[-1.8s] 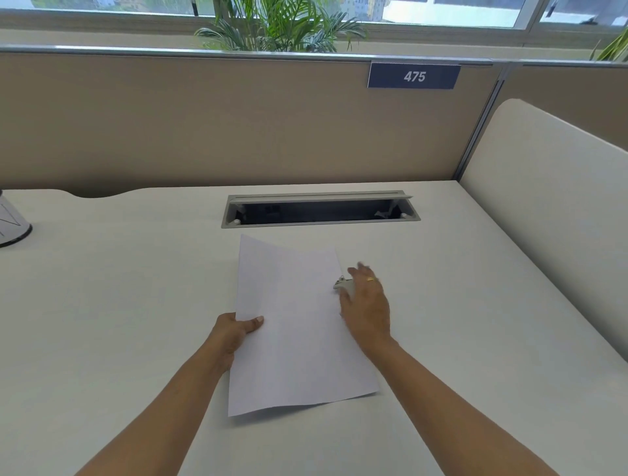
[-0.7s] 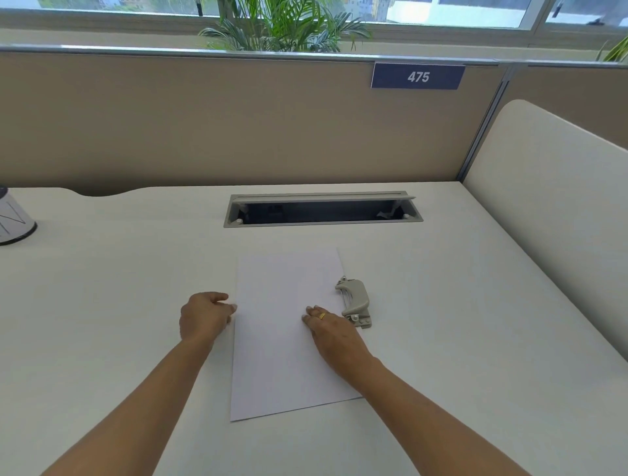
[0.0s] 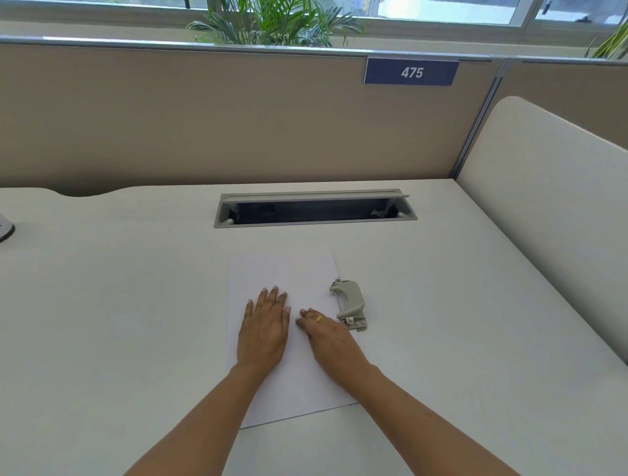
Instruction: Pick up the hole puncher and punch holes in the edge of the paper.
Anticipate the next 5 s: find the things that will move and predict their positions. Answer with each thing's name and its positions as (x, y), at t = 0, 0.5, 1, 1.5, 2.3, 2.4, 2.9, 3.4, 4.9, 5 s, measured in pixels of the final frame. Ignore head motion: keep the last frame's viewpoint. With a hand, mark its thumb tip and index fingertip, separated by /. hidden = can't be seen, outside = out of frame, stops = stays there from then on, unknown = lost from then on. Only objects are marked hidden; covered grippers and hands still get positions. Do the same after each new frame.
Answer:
grey metal hole puncher: (349, 304) (341, 297) (333, 290) (339, 296) (347, 305) stops
left hand: (283, 305)/(281, 284) (286, 306)/(281, 285) (301, 303)/(293, 280) stops
right hand: (307, 324)/(296, 308) (335, 287)/(333, 272) (331, 293)/(333, 276) (330, 292)/(333, 279) (347, 268)/(352, 278) (348, 268)/(353, 278) (350, 268)/(355, 277) (356, 273)/(353, 276) (362, 276)/(358, 276) (362, 276)/(358, 277)

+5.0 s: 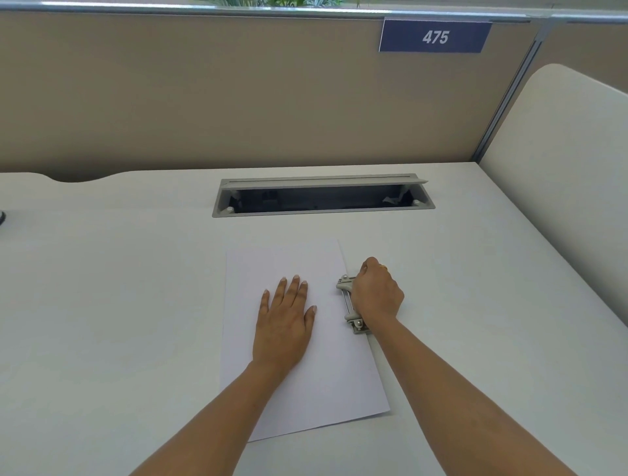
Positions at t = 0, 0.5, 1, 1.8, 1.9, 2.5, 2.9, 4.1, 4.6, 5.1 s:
grey metal hole puncher: (351, 304) (352, 304) (353, 303) (353, 303) (352, 303) (351, 303) (349, 304) (356, 305) (378, 298) (377, 278)
right hand: (373, 272)/(368, 272) (372, 272)/(367, 271) (370, 272)/(371, 256) (369, 271)/(378, 247) (369, 272)/(378, 247) (368, 266)/(377, 241) (365, 265)/(371, 237) (358, 290)/(369, 295) (385, 282)/(395, 287) (368, 286)/(368, 281)

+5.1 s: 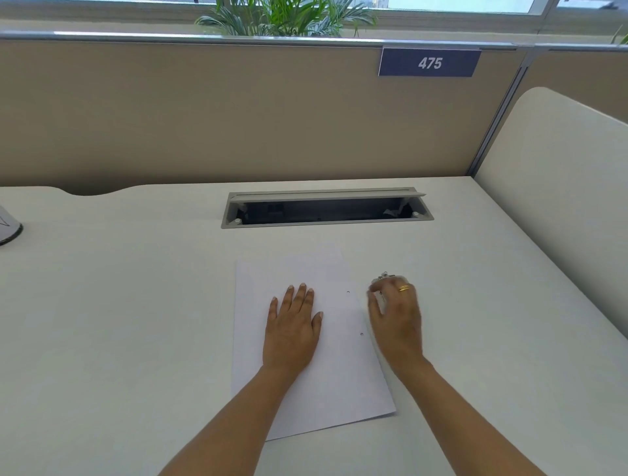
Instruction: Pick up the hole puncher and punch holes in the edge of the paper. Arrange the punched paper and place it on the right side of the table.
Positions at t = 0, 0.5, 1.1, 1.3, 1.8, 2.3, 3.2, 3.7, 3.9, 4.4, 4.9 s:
stack of white paper: (303, 339) (303, 339) (303, 339) (305, 339) (305, 340) (301, 332) (282, 310) (277, 311) (275, 312) (262, 281) (245, 296)
grey metal hole puncher: (383, 283) (401, 303) stops
left hand: (316, 308)/(308, 281) (317, 307)/(307, 282) (265, 304)/(223, 298) (262, 298)/(226, 303) (261, 304)/(256, 316) (259, 314)/(259, 290) (235, 297)/(229, 270) (231, 299)/(226, 271) (229, 298)/(222, 271) (206, 286)/(211, 270) (194, 305)/(202, 287)
right hand: (372, 293)/(373, 288) (333, 344)/(333, 334) (338, 332)/(336, 327) (340, 321)/(334, 316) (341, 321)/(336, 321) (342, 315)/(336, 310) (342, 298)/(338, 297) (343, 258)/(339, 265) (340, 261)/(335, 277) (328, 273)/(327, 260) (312, 296)/(309, 278)

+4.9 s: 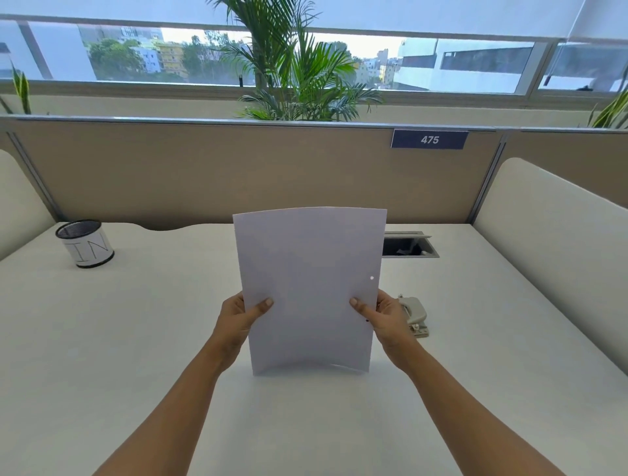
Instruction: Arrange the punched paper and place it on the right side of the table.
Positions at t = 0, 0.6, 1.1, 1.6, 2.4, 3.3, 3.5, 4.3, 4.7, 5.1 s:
stack of white paper: (310, 291) (311, 285) (303, 282) (278, 266) (299, 283) (295, 302) (297, 312) (307, 270) (314, 261) (302, 275)
left hand: (273, 298)/(276, 288) (269, 293)/(273, 286) (261, 284)/(269, 285) (242, 282)/(244, 274) (227, 303)/(227, 289) (233, 303)/(233, 292) (236, 302)/(237, 294) (245, 288)/(246, 281) (253, 298)/(244, 284) (252, 304)/(249, 284)
right hand: (351, 297)/(347, 286) (350, 290)/(350, 284) (352, 299)/(350, 293) (356, 304)/(353, 296) (365, 294)/(365, 287) (356, 300)/(358, 291) (355, 311)/(355, 302) (363, 297)/(360, 293) (336, 299)/(334, 286) (339, 292)/(336, 288)

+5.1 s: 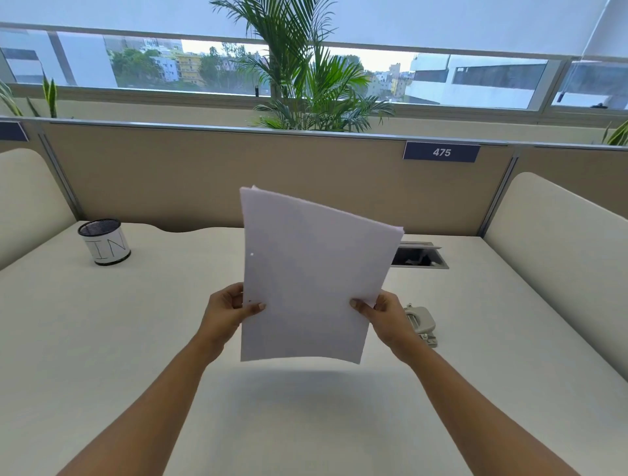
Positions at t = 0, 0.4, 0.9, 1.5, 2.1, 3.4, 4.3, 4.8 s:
stack of white paper: (314, 280) (316, 275) (308, 285) (312, 296) (294, 278) (296, 289) (302, 310) (306, 290)
left hand: (265, 305)/(262, 286) (270, 295)/(267, 281) (273, 292)/(270, 282) (283, 298)/(279, 289) (265, 282)/(264, 277) (238, 309)/(235, 300) (244, 311)/(247, 312) (254, 304)/(255, 299)
right hand: (350, 298)/(347, 293) (350, 298)/(348, 290) (349, 301)/(347, 293) (346, 307)/(346, 301) (352, 317)/(350, 310) (364, 299)/(366, 295) (367, 319)/(364, 312) (378, 315)/(378, 309)

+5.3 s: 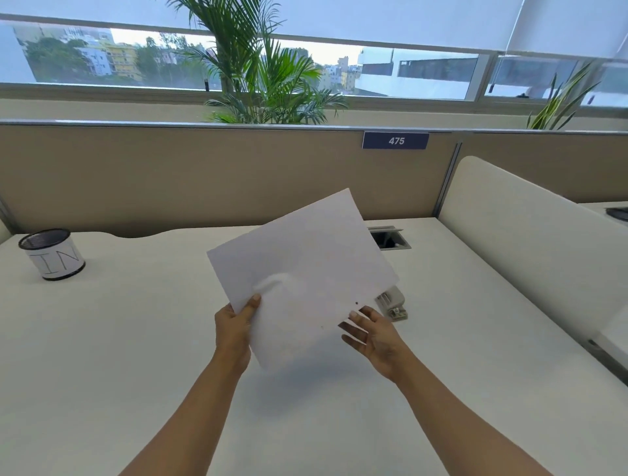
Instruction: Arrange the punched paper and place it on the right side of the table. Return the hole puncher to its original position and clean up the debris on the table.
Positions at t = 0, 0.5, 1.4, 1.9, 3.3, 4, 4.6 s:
stack of white paper: (300, 275) (336, 261) (459, 253) (460, 270) (461, 270) stops
left hand: (258, 296)/(258, 291) (312, 292)/(303, 287) (421, 276)/(416, 271) (438, 297)/(428, 291) (445, 294)/(446, 290) (433, 282)/(435, 278) (309, 315)/(308, 303)
right hand: (348, 314)/(351, 311) (368, 300)/(364, 296) (499, 270)/(492, 266) (497, 279)/(502, 274) (486, 284)/(494, 278) (456, 284)/(454, 282) (388, 302)/(394, 304)

